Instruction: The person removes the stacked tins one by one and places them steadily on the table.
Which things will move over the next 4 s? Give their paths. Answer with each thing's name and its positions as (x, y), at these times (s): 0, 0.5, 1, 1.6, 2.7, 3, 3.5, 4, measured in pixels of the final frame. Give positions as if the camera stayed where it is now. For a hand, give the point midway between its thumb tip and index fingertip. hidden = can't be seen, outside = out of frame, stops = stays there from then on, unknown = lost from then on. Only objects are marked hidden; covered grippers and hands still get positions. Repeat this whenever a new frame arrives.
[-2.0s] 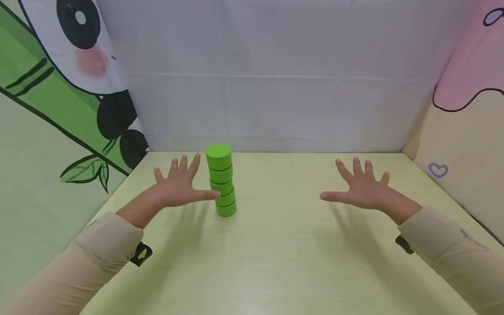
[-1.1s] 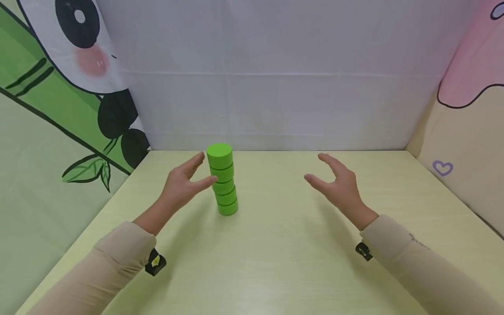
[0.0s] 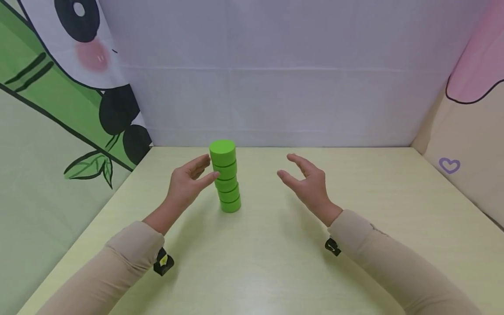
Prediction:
left hand: (207, 164) (208, 165) (211, 166) (213, 166) (214, 166) stops
right hand: (275, 164) (261, 163) (248, 164) (242, 159) (227, 152) (225, 151) (219, 151) unknown

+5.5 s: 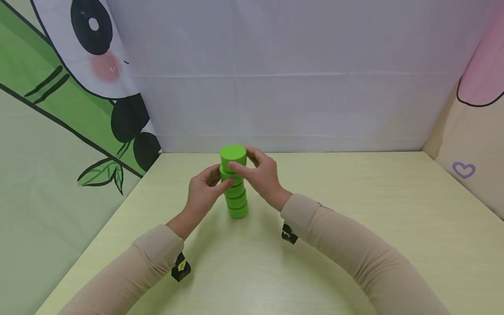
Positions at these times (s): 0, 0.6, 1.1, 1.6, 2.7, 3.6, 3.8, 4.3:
round green tin: (233, 158) (249, 158) (256, 160) (259, 168) (262, 179) (267, 189) (268, 191) (269, 196)
right hand: (229, 156) (242, 157) (249, 159) (253, 166) (256, 179) (261, 188) (263, 190) (264, 195)

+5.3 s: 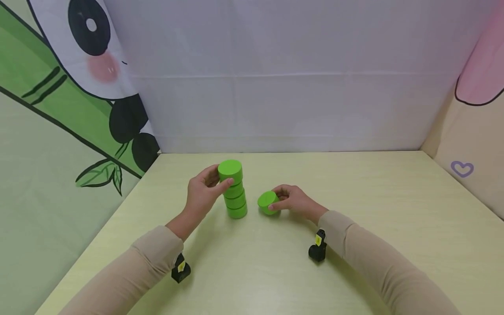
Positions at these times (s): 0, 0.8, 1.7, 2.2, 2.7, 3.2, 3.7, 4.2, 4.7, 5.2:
right hand: (262, 201) (263, 202) (266, 204) (266, 204) (266, 205) (265, 205) (266, 192) (262, 176) (253, 172) (238, 171)

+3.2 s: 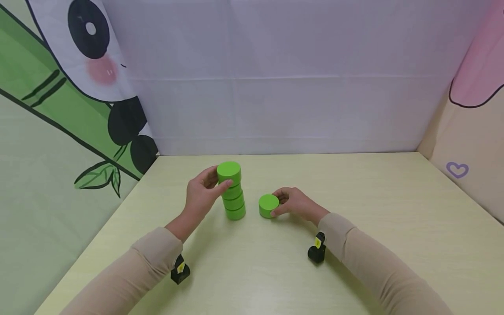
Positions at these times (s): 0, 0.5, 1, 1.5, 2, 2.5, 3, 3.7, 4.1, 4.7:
left hand: (221, 174) (218, 173) (214, 175) (219, 181) stops
right hand: (263, 206) (264, 193) (260, 177) (251, 173) (236, 173) (227, 170) (224, 170) stops

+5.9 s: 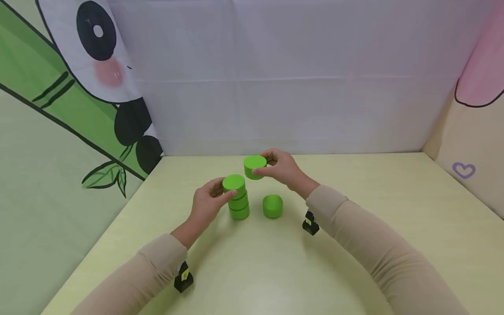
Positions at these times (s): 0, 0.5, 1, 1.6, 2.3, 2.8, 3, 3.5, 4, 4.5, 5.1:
round green tin: (255, 167) (269, 171) (279, 175) (291, 184) (296, 193) (297, 198) (297, 199) (298, 202) (299, 203) stops
right hand: (249, 166) (263, 169) (274, 174) (285, 183) (290, 192) (290, 196) (291, 197) (292, 199) (293, 200) stops

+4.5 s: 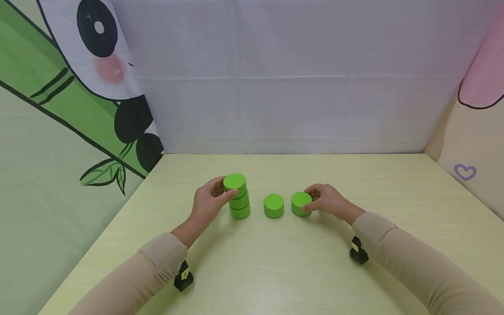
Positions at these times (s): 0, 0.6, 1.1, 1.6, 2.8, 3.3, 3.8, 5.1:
left hand: (227, 184) (227, 184) (226, 185) (226, 186) (227, 195) stops
right hand: (295, 202) (297, 202) (296, 204) (293, 196) (263, 180) (252, 182) (240, 183) (229, 185)

